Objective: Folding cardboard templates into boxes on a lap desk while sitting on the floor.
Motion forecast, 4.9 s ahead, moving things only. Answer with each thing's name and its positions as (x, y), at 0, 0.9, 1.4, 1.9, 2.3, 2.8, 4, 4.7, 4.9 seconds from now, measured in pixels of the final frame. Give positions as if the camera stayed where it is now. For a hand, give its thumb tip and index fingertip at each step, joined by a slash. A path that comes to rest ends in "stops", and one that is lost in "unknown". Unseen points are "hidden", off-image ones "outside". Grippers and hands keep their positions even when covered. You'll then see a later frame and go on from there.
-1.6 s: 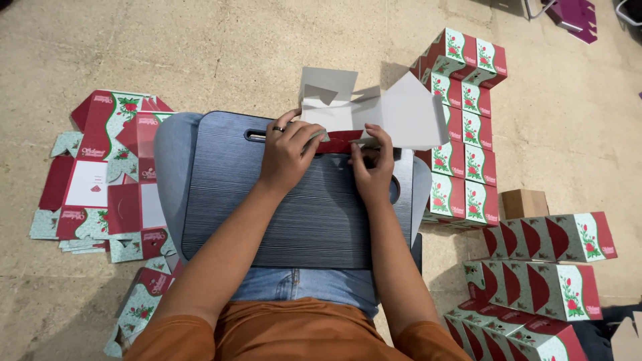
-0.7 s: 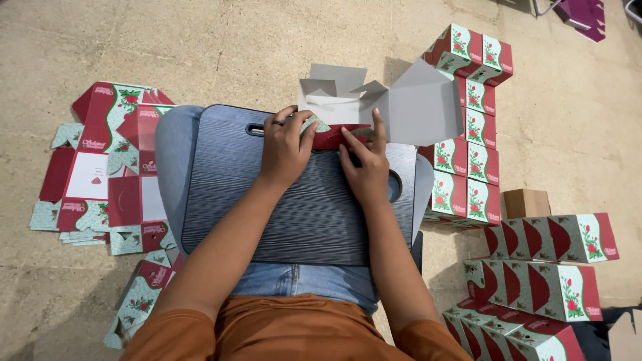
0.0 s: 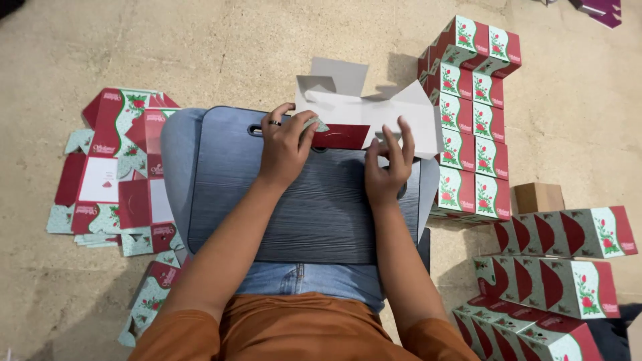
red and mint rose-print cardboard box: (359, 113) (367, 132) (367, 132) (369, 128) (375, 130) (370, 126) (360, 115) (365, 113) (362, 109)
left hand: (316, 125)/(316, 118) (324, 132)/(329, 130) (327, 134)/(333, 130) (338, 147)/(348, 132) (336, 150)/(346, 123) (326, 136)/(320, 108) (306, 121)/(303, 131) (331, 136)/(324, 143) (324, 140)/(324, 127)
right hand: (379, 141)/(387, 126) (344, 156)/(360, 121) (339, 152)/(348, 125) (335, 151)/(341, 132) (338, 152)/(342, 141) (344, 151)/(347, 142) (381, 141)/(379, 138) (351, 143)/(350, 135) (341, 149)/(342, 134)

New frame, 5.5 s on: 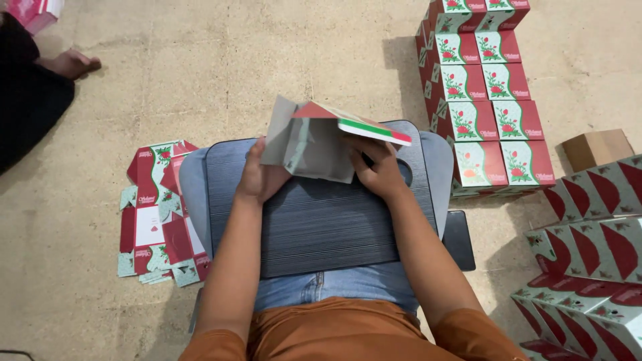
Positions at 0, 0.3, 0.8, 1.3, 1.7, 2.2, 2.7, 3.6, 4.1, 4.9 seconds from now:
red and mint rose-print cardboard box: (326, 140) (373, 144) (375, 137) (354, 114) (326, 119) (293, 111) (301, 116) (322, 123) (322, 122) (313, 122)
left hand: (262, 137)/(291, 124) (318, 149)/(297, 101) (370, 174)/(337, 93) (345, 152)/(299, 100) (333, 146)/(291, 106) (309, 135)/(276, 109) (297, 134)/(278, 106) (305, 140)/(290, 108) (305, 142)/(292, 109) (303, 143)/(283, 110)
right hand: (351, 150)/(343, 147) (356, 124)/(348, 120) (364, 109)/(357, 103) (354, 118)/(349, 114) (312, 90)/(308, 92) (256, 105)/(260, 87) (296, 108)/(298, 89) (317, 140)/(335, 112) (329, 131)/(335, 114) (318, 132)/(318, 111)

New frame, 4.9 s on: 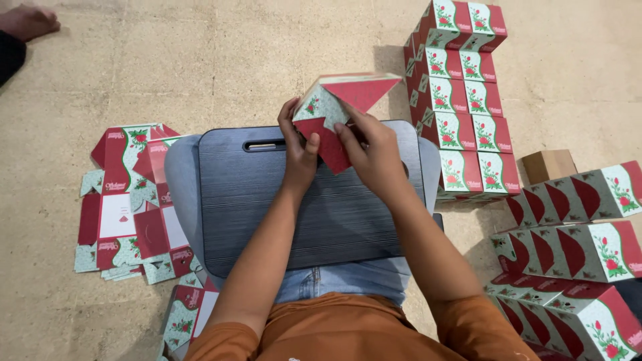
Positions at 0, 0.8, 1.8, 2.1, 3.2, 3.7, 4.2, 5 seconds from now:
red and mint rose-print cardboard box: (331, 115) (332, 113) (316, 97) (306, 98) (297, 114) (304, 117) (305, 113) (307, 107)
left hand: (318, 136)/(296, 101) (322, 138)/(288, 104) (322, 130)/(304, 101) (308, 119)/(255, 92) (295, 158)/(303, 151) (292, 144)/(294, 143) (288, 137)/(297, 143) (306, 154)/(308, 138)
right hand: (337, 126)/(340, 104) (342, 146)/(342, 140) (341, 140)/(341, 140) (342, 139)/(340, 140) (338, 144)/(336, 145) (352, 134)/(346, 137) (356, 137)/(350, 137) (328, 143)/(326, 133)

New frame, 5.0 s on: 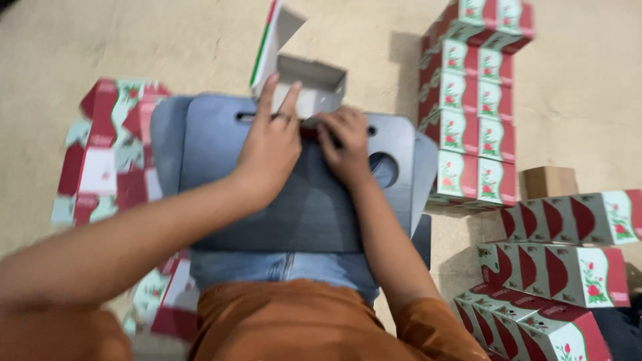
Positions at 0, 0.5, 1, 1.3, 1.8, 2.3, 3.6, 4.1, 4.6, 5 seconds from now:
red and mint rose-print cardboard box: (301, 85) (295, 85) (295, 90) (299, 90) (311, 88) (317, 93) (374, 95) (333, 84) (332, 95) (339, 92)
left hand: (293, 136)/(298, 118) (295, 150)/(293, 116) (289, 139)/(281, 123) (294, 124)/(251, 93) (310, 129)/(268, 75) (311, 127)/(286, 73) (328, 154)/(316, 77) (339, 131)/(298, 66) (333, 140)/(303, 81) (332, 138)/(298, 77)
right hand: (319, 127)/(319, 116) (311, 128)/(307, 110) (304, 134)/(296, 117) (299, 141)/(292, 130) (297, 141)/(295, 134) (365, 113)/(382, 83) (386, 103)/(391, 104) (367, 113)/(362, 113) (341, 121)/(362, 88) (351, 114)/(370, 86)

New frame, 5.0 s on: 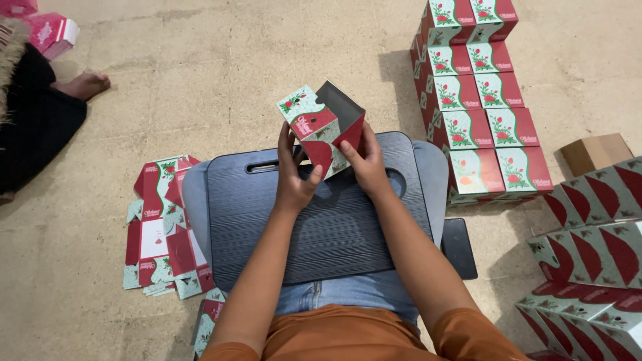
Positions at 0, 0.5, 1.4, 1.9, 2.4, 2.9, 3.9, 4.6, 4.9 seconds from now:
red and mint rose-print cardboard box: (323, 125) (320, 131) (328, 138) (333, 139) (330, 125) (327, 137) (317, 148) (304, 141) (279, 152)
left hand: (324, 167)/(284, 123) (323, 164)/(300, 130) (325, 174)/(339, 148) (332, 175)/(335, 144) (345, 164)/(294, 101) (328, 151)/(289, 101) (316, 159)/(288, 119) (268, 169)/(274, 134) (256, 159)/(245, 129)
right hand: (340, 142)/(352, 112) (359, 148)/(343, 123) (344, 142)/(346, 118) (346, 138)/(348, 117) (367, 140)/(356, 118) (354, 139)/(350, 120) (353, 163)/(329, 127) (331, 159)/(322, 143) (306, 182)/(287, 182)

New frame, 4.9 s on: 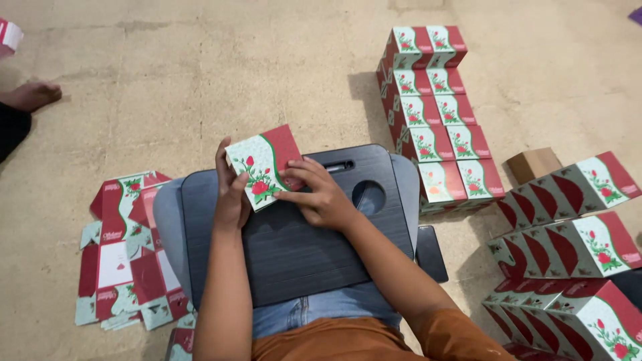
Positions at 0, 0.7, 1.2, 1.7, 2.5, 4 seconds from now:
red and mint rose-print cardboard box: (266, 165) (275, 156) (424, 74) (420, 67) (419, 78) (419, 78)
flat rose-print cardboard box template: (152, 261) (152, 261) (152, 261) (152, 261) (152, 261) (117, 258)
left hand: (241, 172)/(228, 142) (258, 169)/(235, 162) (270, 165)/(261, 157) (275, 160)/(275, 157) (263, 162)/(262, 153) (82, 256)/(69, 251)
right hand: (293, 194)/(276, 194) (286, 205)/(291, 161) (411, 89)/(430, 76) (405, 84)/(423, 73) (327, 171)/(327, 148) (326, 170)/(325, 150)

